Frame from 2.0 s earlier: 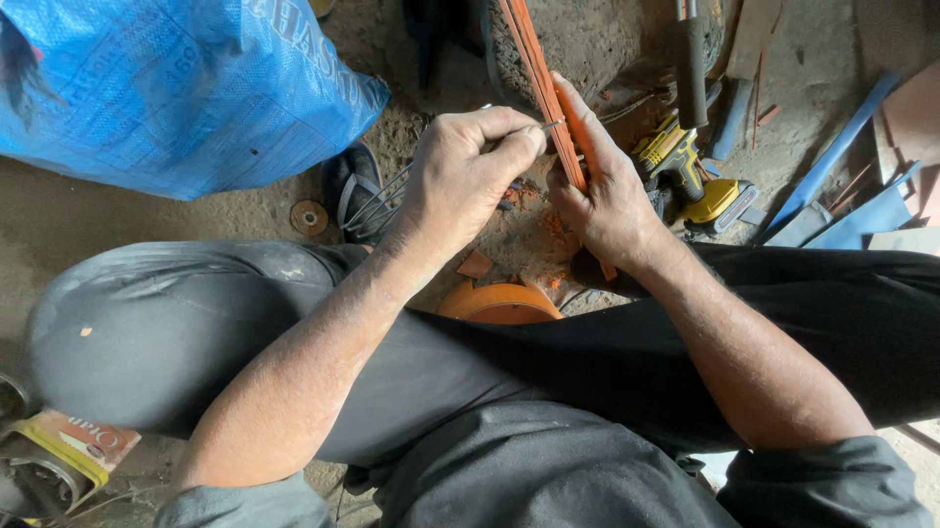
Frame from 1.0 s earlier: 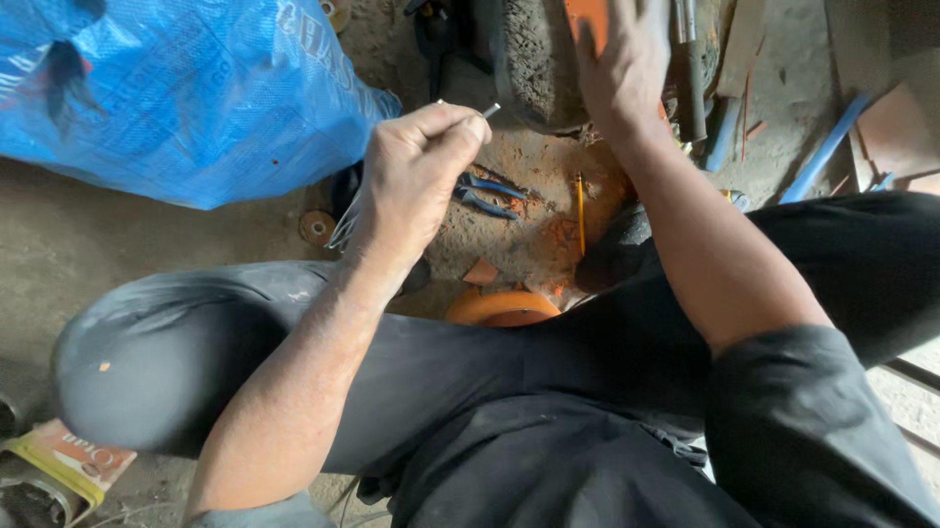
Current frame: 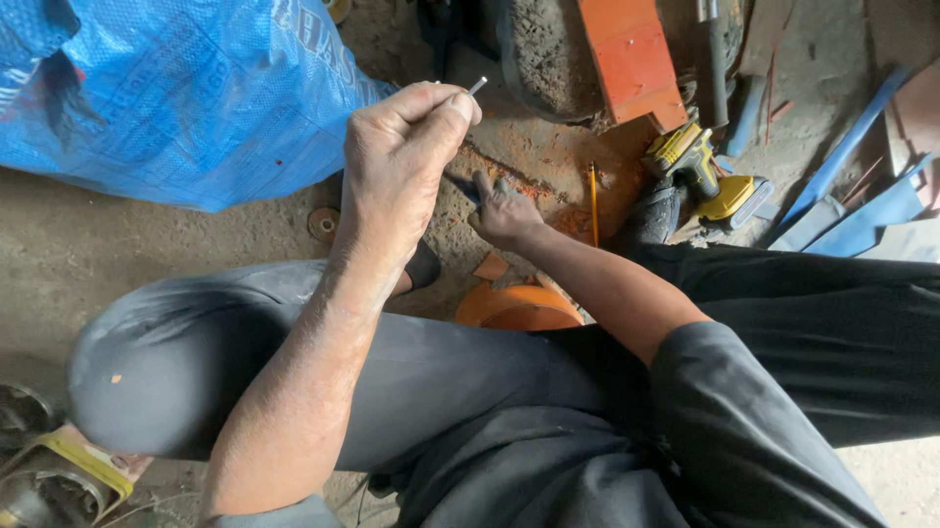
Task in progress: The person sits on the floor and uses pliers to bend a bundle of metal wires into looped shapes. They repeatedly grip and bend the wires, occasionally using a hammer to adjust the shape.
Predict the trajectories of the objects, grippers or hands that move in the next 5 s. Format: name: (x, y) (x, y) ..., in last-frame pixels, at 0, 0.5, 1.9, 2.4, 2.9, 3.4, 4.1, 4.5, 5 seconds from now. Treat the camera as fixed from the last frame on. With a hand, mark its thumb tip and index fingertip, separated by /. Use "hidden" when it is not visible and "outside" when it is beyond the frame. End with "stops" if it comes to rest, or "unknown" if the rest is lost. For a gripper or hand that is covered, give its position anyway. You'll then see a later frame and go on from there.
blue-handled pliers: (470, 191) (650, 219) (644, 216) (672, 233) (631, 227) (642, 230) (646, 237) (631, 221) (626, 206)
bundle of metal wires: (414, 135) (420, 169) (426, 204) (426, 202) (426, 204) (426, 205) (421, 203) (424, 202) (409, 174)
left hand: (465, 107)/(480, 116) (520, 113)/(531, 125) (543, 130)/(547, 140) (541, 126)/(546, 131) (544, 130)/(546, 135) (541, 133)/(544, 140) (542, 140)/(541, 148) (545, 140)/(546, 142) (501, 133)/(499, 125)
right hand: (476, 218)/(484, 180) (589, 216)/(569, 213) (567, 220)/(567, 191) (575, 204)/(560, 187) (558, 212)/(555, 200) (553, 212)/(558, 189) (552, 219)/(562, 199) (553, 211)/(569, 170) (582, 192)/(594, 157)

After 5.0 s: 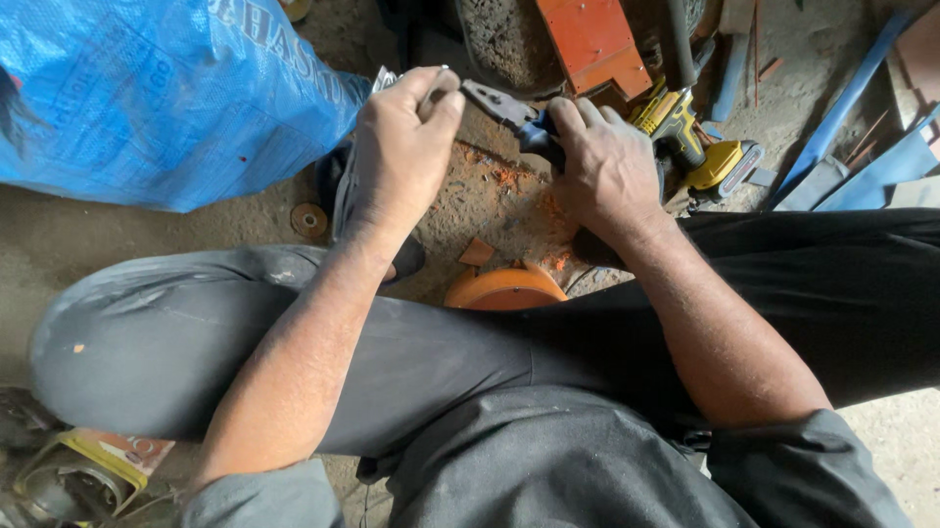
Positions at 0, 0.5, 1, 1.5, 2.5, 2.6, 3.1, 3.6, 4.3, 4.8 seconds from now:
blue-handled pliers: (539, 129) (529, 141) (560, 128) (556, 137) (630, 109) (635, 109) (639, 111) (637, 109) (626, 114) (624, 120)
bundle of metal wires: (367, 144) (390, 171) (471, 188) (455, 134) (512, 152) (514, 153) (515, 151) (488, 163) (438, 193) (435, 193)
left hand: (457, 95)/(455, 88) (478, 120)/(471, 128) (507, 142)/(504, 146) (515, 148)/(515, 151) (533, 149)/(540, 164) (532, 150)/(543, 161) (537, 149)/(544, 161) (533, 149)/(531, 167) (528, 149)/(520, 165) (531, 148)/(523, 164)
right hand: (549, 154)/(557, 115) (566, 151)/(546, 112) (512, 162)/(524, 145) (514, 152)/(538, 126) (567, 126)/(576, 107) (569, 131)/(576, 109) (569, 137)/(579, 107) (557, 149)/(582, 112) (551, 152)/(572, 115) (560, 153)/(568, 134)

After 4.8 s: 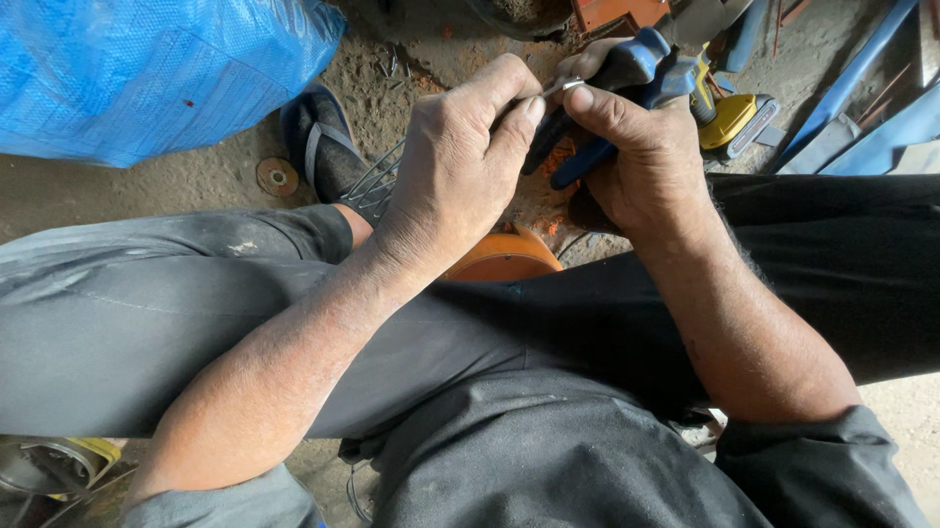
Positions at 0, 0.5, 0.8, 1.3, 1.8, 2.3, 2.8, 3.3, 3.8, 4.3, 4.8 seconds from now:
blue-handled pliers: (661, 62) (642, 71) (657, 69) (680, 49) (680, 58) (675, 61) (622, 64) (484, 84) (517, 44) (530, 59) (524, 66)
bundle of metal wires: (423, 147) (432, 139) (437, 114) (449, 114) (456, 119) (444, 129) (451, 100) (383, 102) (321, 103) (352, 117) (362, 100)
left hand: (542, 95)/(531, 115) (548, 93)/(548, 103) (549, 88)/(553, 102) (551, 97)/(564, 91) (556, 101)/(567, 102) (556, 97)/(559, 122) (519, 54)/(523, 90) outside/(404, 6) outside/(438, 12) outside/(479, 21) (487, 16)/(487, 41)
right hand: (578, 101)/(587, 78) (563, 106)/(574, 74) (559, 104)/(583, 62) (588, 84)/(616, 51) (585, 89)/(617, 57) (583, 96)/(613, 64) (548, 97)/(573, 62) (484, 99)/(483, 81) (520, 96)/(528, 62) (515, 120)/(515, 117) (510, 124)/(522, 108)

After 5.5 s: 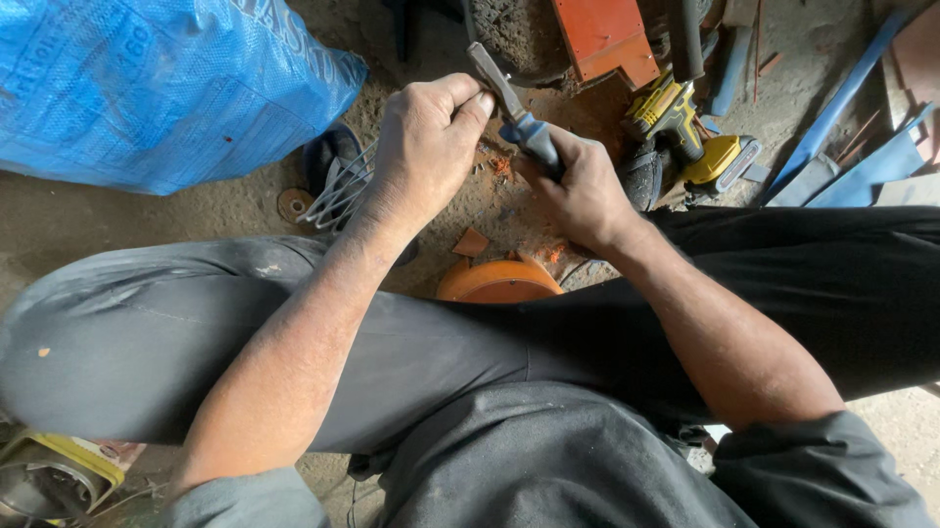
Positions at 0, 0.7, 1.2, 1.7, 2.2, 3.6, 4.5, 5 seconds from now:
blue-handled pliers: (526, 131) (532, 138) (568, 113) (544, 130) (618, 100) (654, 99) (503, 137) (499, 122)
bundle of metal wires: (373, 166) (378, 180) (437, 123) (460, 193) (497, 185) (507, 150) (393, 156) (332, 159)
left hand: (489, 97)/(488, 120) (484, 119)/(479, 111) (500, 119)/(493, 126) (509, 152)/(502, 159) (494, 136)/(510, 146) (538, 150)/(545, 165) (412, 26)/(418, 77) (412, 37)/(414, 91)
right hand: (514, 165)/(518, 149) (560, 159)/(555, 144) (532, 151)/(548, 139) (510, 162)/(532, 134) (551, 141)/(563, 117) (564, 138)/(580, 108) (501, 173)/(507, 154) (494, 145)/(501, 142)

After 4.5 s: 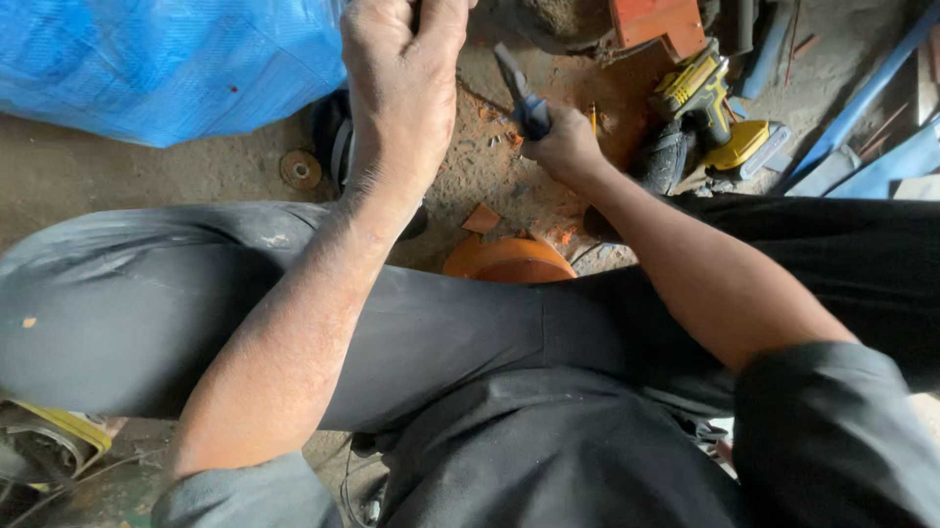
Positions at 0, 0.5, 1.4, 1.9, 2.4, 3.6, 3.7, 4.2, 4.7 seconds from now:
blue-handled pliers: (530, 110) (527, 93) (562, 94) (569, 95) (572, 100) (610, 86) (604, 88) (558, 121) (673, 49)
bundle of metal wires: (426, 119) (357, 118) (422, 115) (416, 105) (428, 72) (515, 158) (507, 143) (522, 183) (543, 169)
left hand: outside/(464, 28) outside/(455, 45) (531, 43)/(525, 76) (536, 48)/(528, 76) (490, 27)/(487, 33) (554, 125)/(557, 119) (552, 124)/(557, 121) (539, 134)/(548, 133) (557, 131)/(574, 116)
right hand: (524, 149)/(532, 128) (520, 118)/(527, 115) (546, 151)/(557, 137) (554, 148)/(567, 123) (577, 132)/(597, 114) (561, 134)/(586, 104) (562, 133)/(592, 103) (565, 150)/(580, 100) (599, 120)/(613, 104)

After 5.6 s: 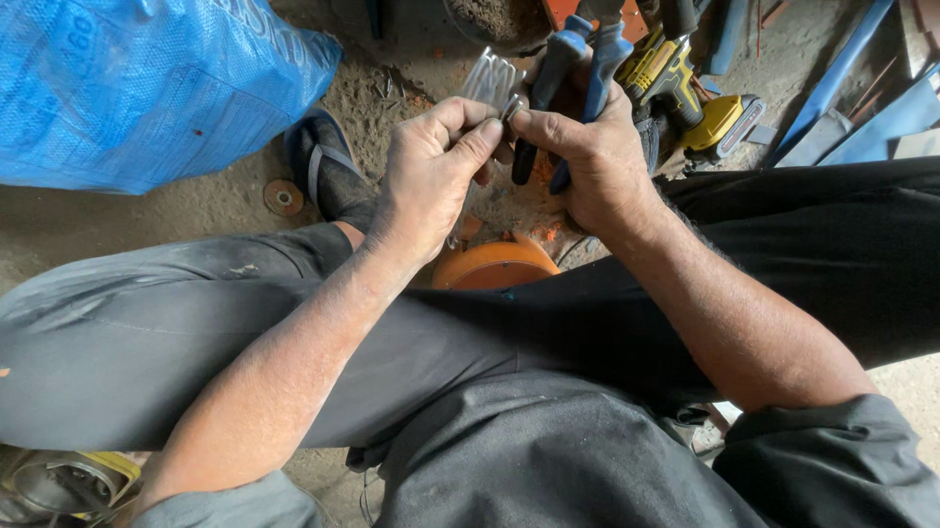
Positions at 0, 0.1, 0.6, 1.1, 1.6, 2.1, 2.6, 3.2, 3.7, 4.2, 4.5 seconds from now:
blue-handled pliers: (590, 43) (591, 42) (591, 42) (592, 43) (513, 92) (505, 77) (503, 83) (488, 103) (481, 103) (499, 95) (502, 94)
bundle of metal wires: (479, 120) (470, 108) (473, 110) (470, 101) (386, 67) (367, 113) (417, 64) (379, 114) (347, 133) (361, 155) (351, 115)
left hand: (499, 127)/(508, 129) (499, 129)/(508, 130) (493, 122)/(505, 126) (497, 126)/(501, 132) (411, 67)/(417, 82) (411, 65)/(415, 81) (429, 59)/(438, 70) (441, 68)/(439, 90) (435, 64)/(433, 87) (414, 56)/(414, 73) (441, 82)/(433, 72)
right hand: (521, 120)/(534, 91) (521, 121)/(534, 92) (521, 121)/(534, 92) (521, 121)/(535, 90) (493, 149)/(502, 126) (494, 125)/(503, 100) (489, 133)/(502, 122) (483, 158)/(496, 129) (478, 160)/(491, 130) (490, 126)/(509, 111) (519, 115)/(527, 99)

